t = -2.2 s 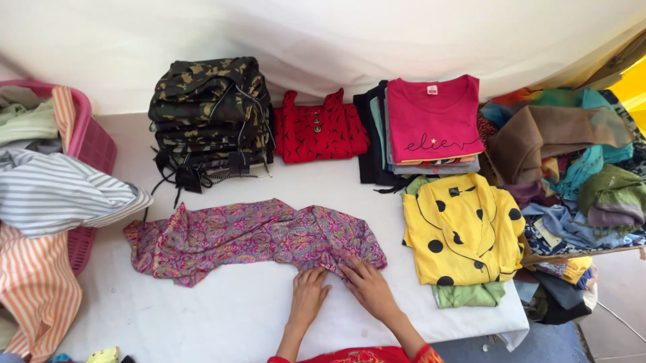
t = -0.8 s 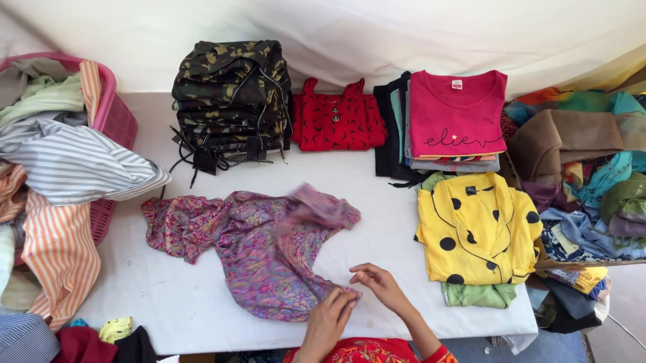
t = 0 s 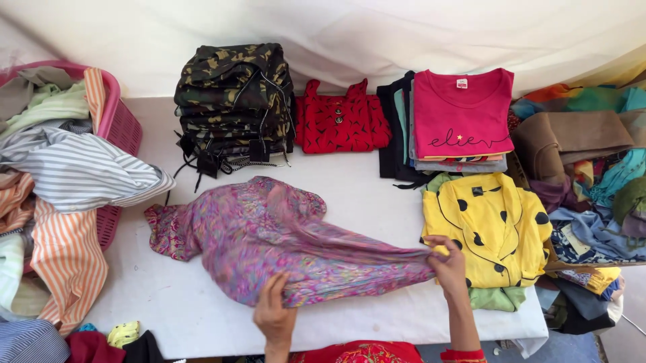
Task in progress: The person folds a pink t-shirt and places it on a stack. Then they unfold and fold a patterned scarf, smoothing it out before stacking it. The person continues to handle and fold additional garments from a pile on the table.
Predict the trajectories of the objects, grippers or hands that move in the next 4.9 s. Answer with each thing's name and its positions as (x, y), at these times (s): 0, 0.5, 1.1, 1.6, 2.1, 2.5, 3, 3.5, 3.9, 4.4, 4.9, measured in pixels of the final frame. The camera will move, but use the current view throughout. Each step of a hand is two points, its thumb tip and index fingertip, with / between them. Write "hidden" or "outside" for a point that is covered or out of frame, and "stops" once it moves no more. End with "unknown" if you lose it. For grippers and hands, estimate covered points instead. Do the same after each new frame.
pink and purple paisley scarf: (278, 247) (273, 276) (263, 265) (274, 236) (272, 246) (276, 250) (290, 239) (310, 240) (299, 239) (310, 239) (286, 258)
right hand: (428, 262)/(425, 239) (507, 266)/(503, 259) (478, 217)/(483, 209) (404, 267)/(403, 261) (333, 247)/(331, 234) (360, 246)/(360, 240) (401, 262)/(402, 259) (423, 270)/(426, 260) (340, 241)/(344, 225) (424, 282)/(422, 275) (388, 276)/(388, 271)

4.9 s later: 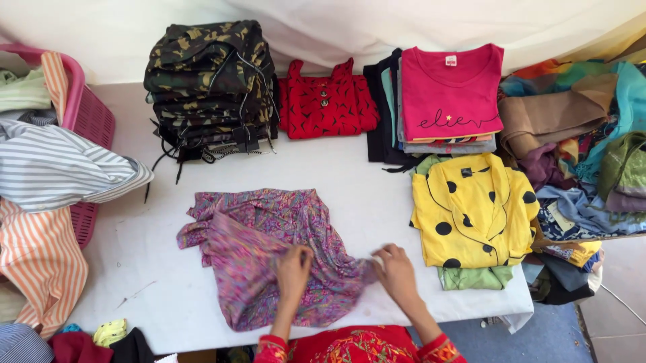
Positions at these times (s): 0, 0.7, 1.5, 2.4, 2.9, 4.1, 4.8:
pink and purple paisley scarf: (271, 252) (261, 241) (257, 258) (292, 261) (273, 242) (301, 226) (298, 214)
left hand: (308, 253)/(306, 250) (164, 305)/(154, 314) (319, 259)/(312, 237) (288, 263)/(277, 247) (285, 265)/(284, 250) (284, 270)/(280, 265) (346, 246)/(330, 215)
right hand: (376, 267)/(376, 261) (399, 261)/(399, 248) (357, 274)/(353, 273) (408, 258)/(405, 255) (396, 262)/(402, 234) (493, 225)/(483, 222) (484, 233)/(474, 230)

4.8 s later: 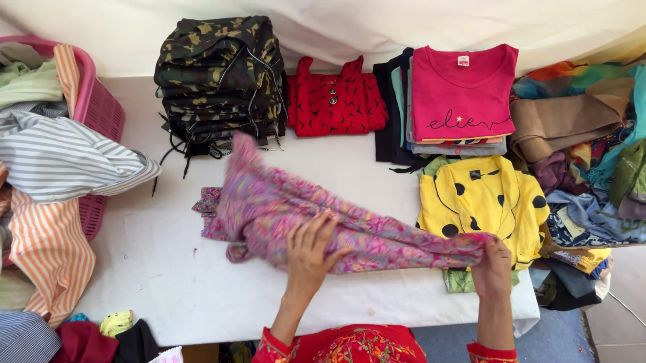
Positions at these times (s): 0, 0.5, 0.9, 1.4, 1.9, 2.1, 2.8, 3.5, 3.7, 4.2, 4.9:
pink and purple paisley scarf: (303, 217) (261, 292) (252, 284) (264, 272) (320, 277) (324, 249) (196, 217) (224, 244) (228, 237) (220, 227) (221, 226)
left hand: (350, 250)/(336, 220) (390, 273)/(384, 257) (383, 272)/(377, 260) (371, 306)/(359, 296) (296, 318)/(291, 305) (249, 294)/(244, 281) (95, 309)/(93, 294) unknown
right hand: (489, 241)/(479, 238) (416, 262)/(410, 259) (397, 274)/(394, 267) (444, 250)/(439, 237) (552, 217)/(554, 215) (557, 210)/(559, 210) (588, 218)/(579, 220) (570, 249)/(561, 245) (570, 252)/(560, 248) (573, 257)/(564, 251) (529, 234)/(523, 229)

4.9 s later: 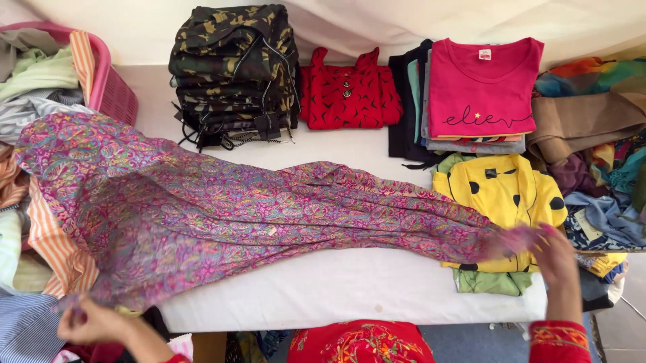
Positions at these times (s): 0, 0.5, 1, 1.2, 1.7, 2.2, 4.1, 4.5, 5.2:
pink and purple paisley scarf: (232, 214) (279, 207) (266, 208) (268, 209) (268, 213) (274, 215) (298, 237) (287, 241) (301, 255)
left hand: (93, 290)/(80, 302) (355, 229)/(344, 213) (329, 220)/(331, 220) (322, 218)/(332, 221) (329, 221)/(340, 234) (345, 243)/(339, 235) unknown
right hand: (545, 231)/(539, 226) (357, 247)/(352, 244) (360, 238)/(352, 231) (356, 239)/(349, 229) (347, 238)/(339, 219) (371, 220)/(370, 214) (440, 232)/(449, 215) (449, 241)/(453, 231) (475, 243)/(474, 240)

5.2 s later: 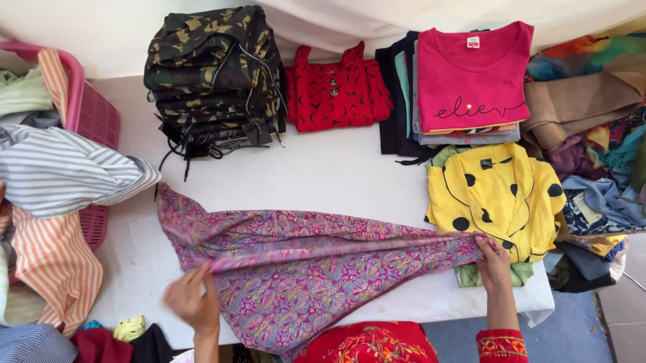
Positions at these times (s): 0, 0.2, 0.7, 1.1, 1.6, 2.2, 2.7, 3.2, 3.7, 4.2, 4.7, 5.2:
pink and purple paisley scarf: (303, 264) (301, 259) (308, 249) (311, 244) (307, 233) (310, 232) (315, 238) (317, 235) (306, 249) (304, 255) stops
left hand: (218, 269)/(215, 264) (227, 287)/(217, 283) (277, 227)/(273, 220) (299, 179)/(297, 177) (284, 213)/(277, 207) (293, 171)/(285, 153) (275, 170)/(274, 164) (303, 197)/(301, 188) (276, 218)/(276, 210) (242, 236)/(238, 230) (247, 275)/(252, 266) (240, 276)/(239, 271)
right hand: (479, 238)/(478, 235) (479, 241)/(478, 238) (491, 241)/(491, 238) (491, 247)/(492, 243) (489, 243)/(490, 239) (492, 247)/(491, 242) (493, 242)/(492, 238) (497, 242)/(497, 238) (493, 238)/(493, 235) (487, 230)/(487, 225) stops

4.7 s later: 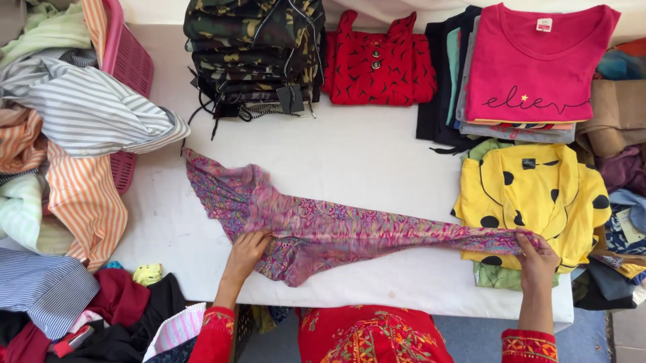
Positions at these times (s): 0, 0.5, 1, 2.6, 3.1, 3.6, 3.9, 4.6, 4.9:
pink and purple paisley scarf: (318, 232) (318, 233) (319, 232) (243, 185) (290, 229) (291, 231) (293, 227) stops
left hand: (264, 244)/(270, 236) (256, 244)/(256, 239) (242, 235)/(238, 230) (155, 329)/(144, 326) unknown
right hand: (521, 234)/(522, 229) (518, 231)/(518, 226) (518, 221)/(517, 216) (494, 179)/(492, 177) (469, 229)/(466, 228) (464, 239)/(464, 238) stops

